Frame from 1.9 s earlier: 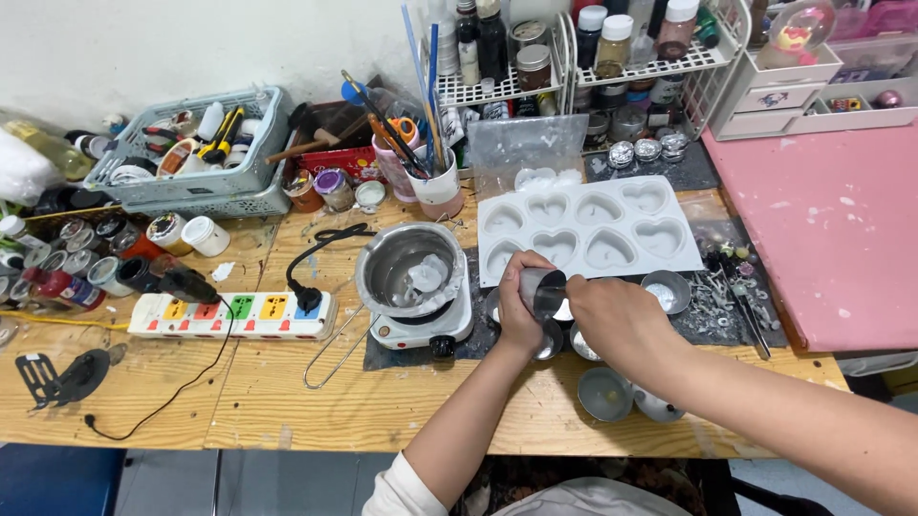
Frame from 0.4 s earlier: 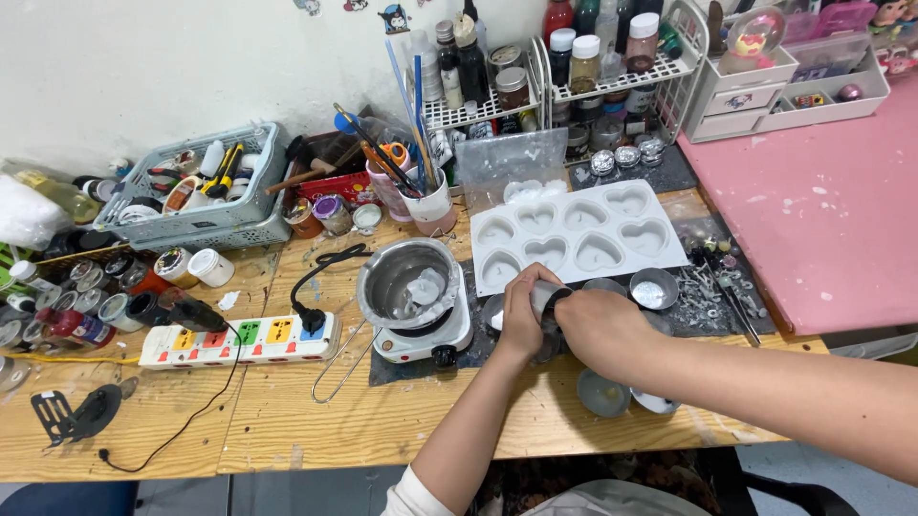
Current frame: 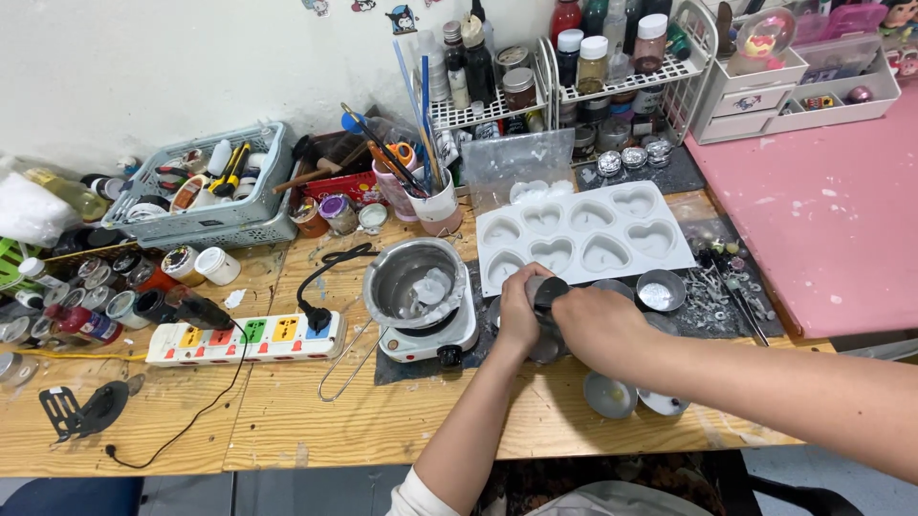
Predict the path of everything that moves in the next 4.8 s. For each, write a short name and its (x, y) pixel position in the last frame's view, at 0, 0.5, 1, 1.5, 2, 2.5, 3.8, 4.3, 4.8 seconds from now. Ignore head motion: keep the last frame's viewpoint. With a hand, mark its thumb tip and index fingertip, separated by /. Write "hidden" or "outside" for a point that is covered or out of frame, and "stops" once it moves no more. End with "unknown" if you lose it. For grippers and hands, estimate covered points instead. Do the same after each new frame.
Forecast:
small round metal cup: (545, 294) (538, 287) (551, 289) (546, 290) (541, 288) (550, 299) (563, 299) (563, 299) (542, 286)
metal spoon: (552, 294) (546, 291) (458, 251) (462, 255) (541, 285) (559, 297) (567, 298) (573, 296) (550, 289)
left hand: (524, 269)/(549, 286) (505, 269)/(535, 272) (510, 265)/(537, 264) (512, 264)/(544, 256) (507, 268)/(542, 269) (528, 277)/(557, 282) (544, 279)/(568, 286) (541, 275)/(562, 287) (509, 267)/(539, 269)
right hand: (577, 324)/(579, 329) (547, 295)/(582, 322) (452, 259)/(492, 259) (475, 254)/(492, 245) (586, 296)/(587, 293) (591, 319)/(586, 313) (587, 329)/(585, 328) (574, 314)/(587, 318) (552, 298)/(576, 323)

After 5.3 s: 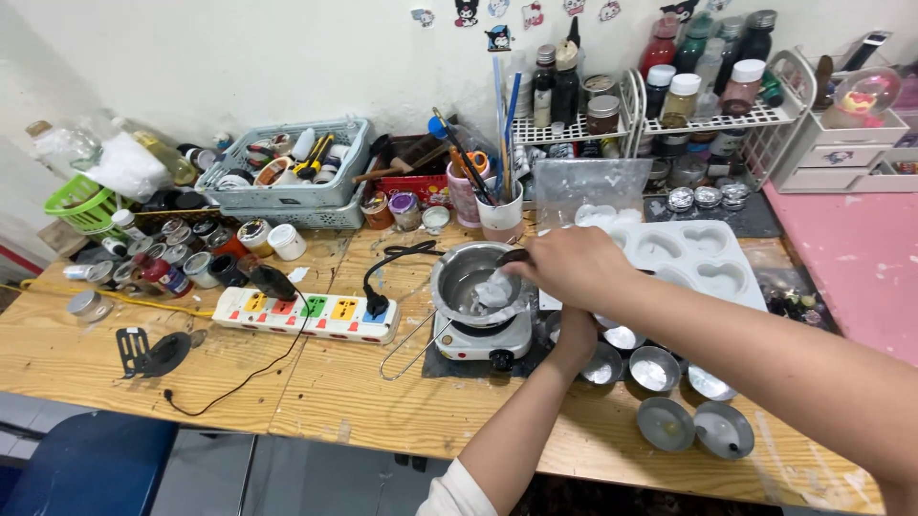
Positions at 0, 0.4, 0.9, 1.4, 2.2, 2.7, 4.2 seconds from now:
metal spoon: (514, 259) (550, 238) (607, 295) (601, 296) (619, 304) stops
left hand: (582, 281)/(598, 280) (573, 273)/(610, 271) (564, 272)/(608, 279) (559, 280)/(599, 283) (600, 285)/(619, 311) (587, 280)/(617, 299) (582, 276)/(612, 288)
right hand: (506, 274)/(544, 265) (559, 246)/(582, 235) (651, 321)/(651, 312) (632, 321)/(635, 315) (634, 334)/(637, 332) (635, 333)/(638, 335) (613, 314)/(633, 343)

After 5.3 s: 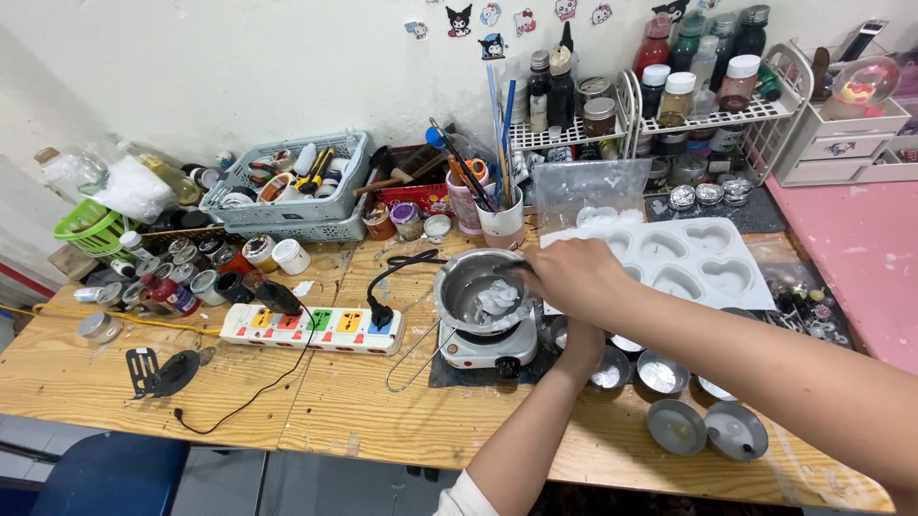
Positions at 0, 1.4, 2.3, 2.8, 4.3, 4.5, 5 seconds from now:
small round metal cup: hidden (619, 306) (611, 307) (610, 306) (620, 317) (620, 325) (622, 325)
metal spoon: (514, 269) (630, 319) (641, 288) (624, 293) (628, 313) (627, 320) (627, 321)
left hand: (594, 287)/(607, 294) (588, 276)/(627, 288) (585, 277)/(623, 293) (579, 276)/(620, 290) (601, 284)/(628, 306) (601, 297)/(629, 313) (613, 292)/(640, 322)
right hand: (520, 278)/(544, 265) (671, 331)/(671, 322) (681, 308)/(667, 274) (673, 315)/(659, 285) (669, 329)/(668, 315) (667, 344)/(664, 337) (646, 347)/(648, 346)

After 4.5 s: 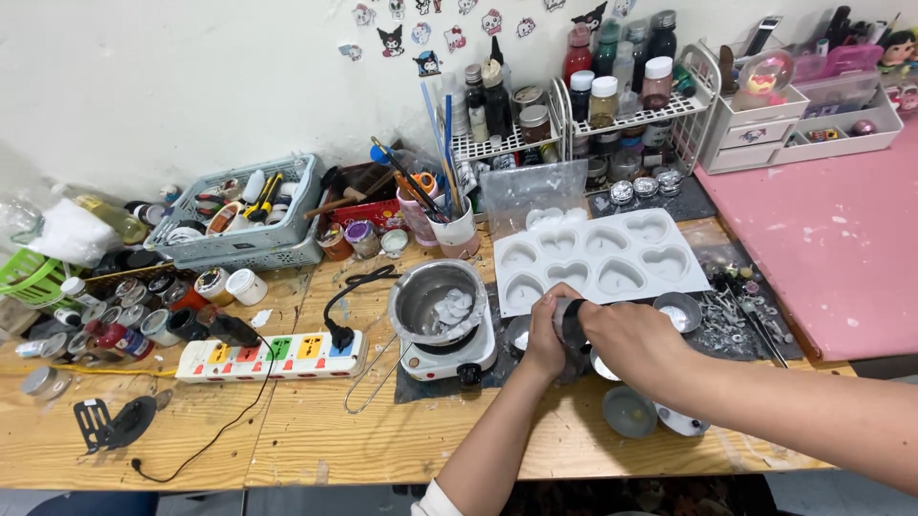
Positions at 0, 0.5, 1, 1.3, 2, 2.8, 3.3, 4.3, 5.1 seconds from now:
small round metal cup: (571, 321) (573, 320) (566, 308) (559, 295) (567, 295) (569, 298) (561, 293) (559, 301) (570, 299)
metal spoon: (577, 315) (577, 316) (573, 303) (570, 282) (575, 261) (573, 295) (560, 269) (495, 256) (568, 322)
left hand: (550, 295)/(579, 309) (561, 290)/(590, 316) (539, 287)/(570, 294) (522, 278)/(561, 278) (538, 274)/(581, 293) (542, 273)/(580, 293) (532, 276)/(569, 293) (528, 279)/(566, 295) (548, 276)/(578, 300)
right hand: (615, 335)/(612, 327) (596, 339)/(599, 339) (571, 316)/(578, 325) (570, 286)/(590, 313) (566, 269)/(591, 294) (570, 315)/(555, 290) (554, 302)/(561, 297) (503, 272)/(498, 262) (584, 333)/(552, 303)

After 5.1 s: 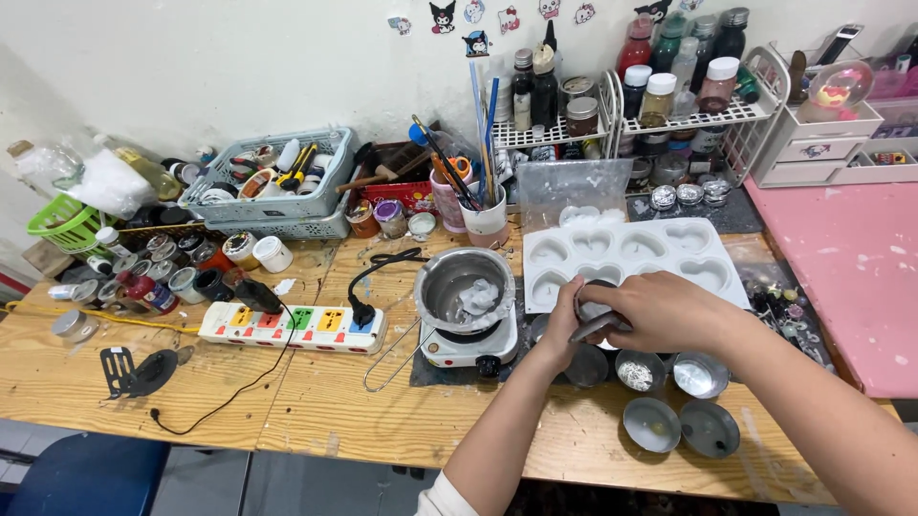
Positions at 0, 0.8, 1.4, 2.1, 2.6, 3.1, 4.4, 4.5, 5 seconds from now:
small round metal cup: (597, 302) (597, 298) (610, 305) hidden hidden (621, 281) (756, 355) stops
small round metal cup with yellow bead: (651, 426) (651, 426) (651, 426) (651, 426) (651, 426) (651, 426) (651, 426) (639, 409) (640, 345)
metal spoon: (595, 325) (658, 278) (627, 312) (537, 282) (508, 283) (671, 263) (735, 321) (735, 317) (701, 296)
left hand: (576, 276)/(605, 304) (571, 271)/(606, 299) (586, 277)/(611, 293) (580, 293)/(587, 280) (600, 301)/(590, 285) (624, 308)/(613, 256) (649, 393)/(642, 375) (648, 400)/(642, 382) (638, 324)/(622, 321)
right hand: (611, 339)/(580, 304) (626, 305)/(624, 285) (628, 325)/(620, 299) (545, 300)/(536, 274) (513, 298)/(507, 277) (655, 275)/(652, 261) (727, 350)/(731, 338) (730, 350)/(733, 335) (700, 316)/(677, 298)

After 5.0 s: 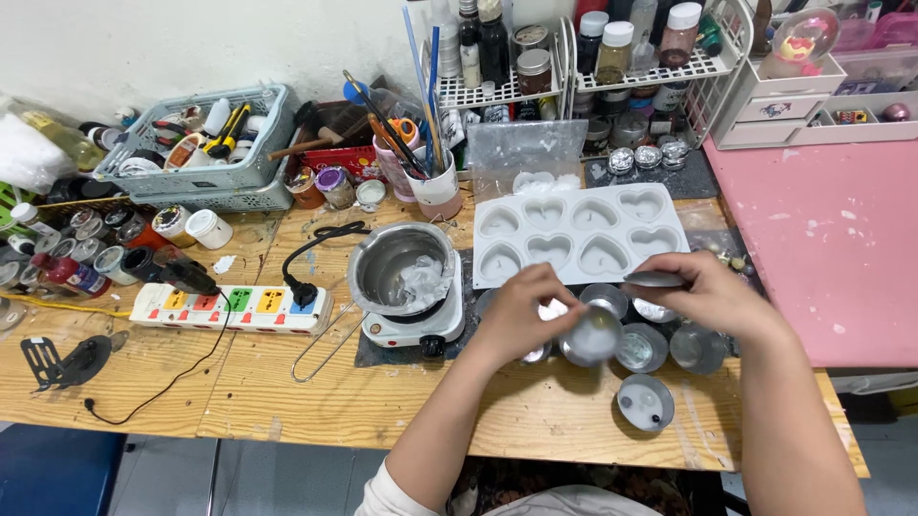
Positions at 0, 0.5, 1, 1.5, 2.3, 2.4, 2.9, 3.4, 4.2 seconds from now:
small round metal cup with yellow bead: (590, 334) (566, 291) (563, 290) (567, 285) (566, 266) (561, 264) (559, 275) stops
metal spoon: (656, 280) (598, 290) (591, 298) (608, 275) (594, 288) (604, 285) (722, 244) (632, 257) (611, 252)
left hand: (585, 316)/(569, 311) (568, 284)/(553, 258) (565, 290)/(560, 277) (550, 270)/(570, 272) (563, 270)/(567, 246) (557, 267)/(560, 244) (551, 263)/(558, 260) stops
right hand: (653, 300)/(632, 280) (604, 298)/(574, 260) (594, 299)/(571, 267) (594, 282)/(599, 256) (579, 301)/(584, 275) (587, 303)/(592, 274) (713, 268)/(723, 234) (635, 270)/(634, 255) (617, 264)/(608, 255)

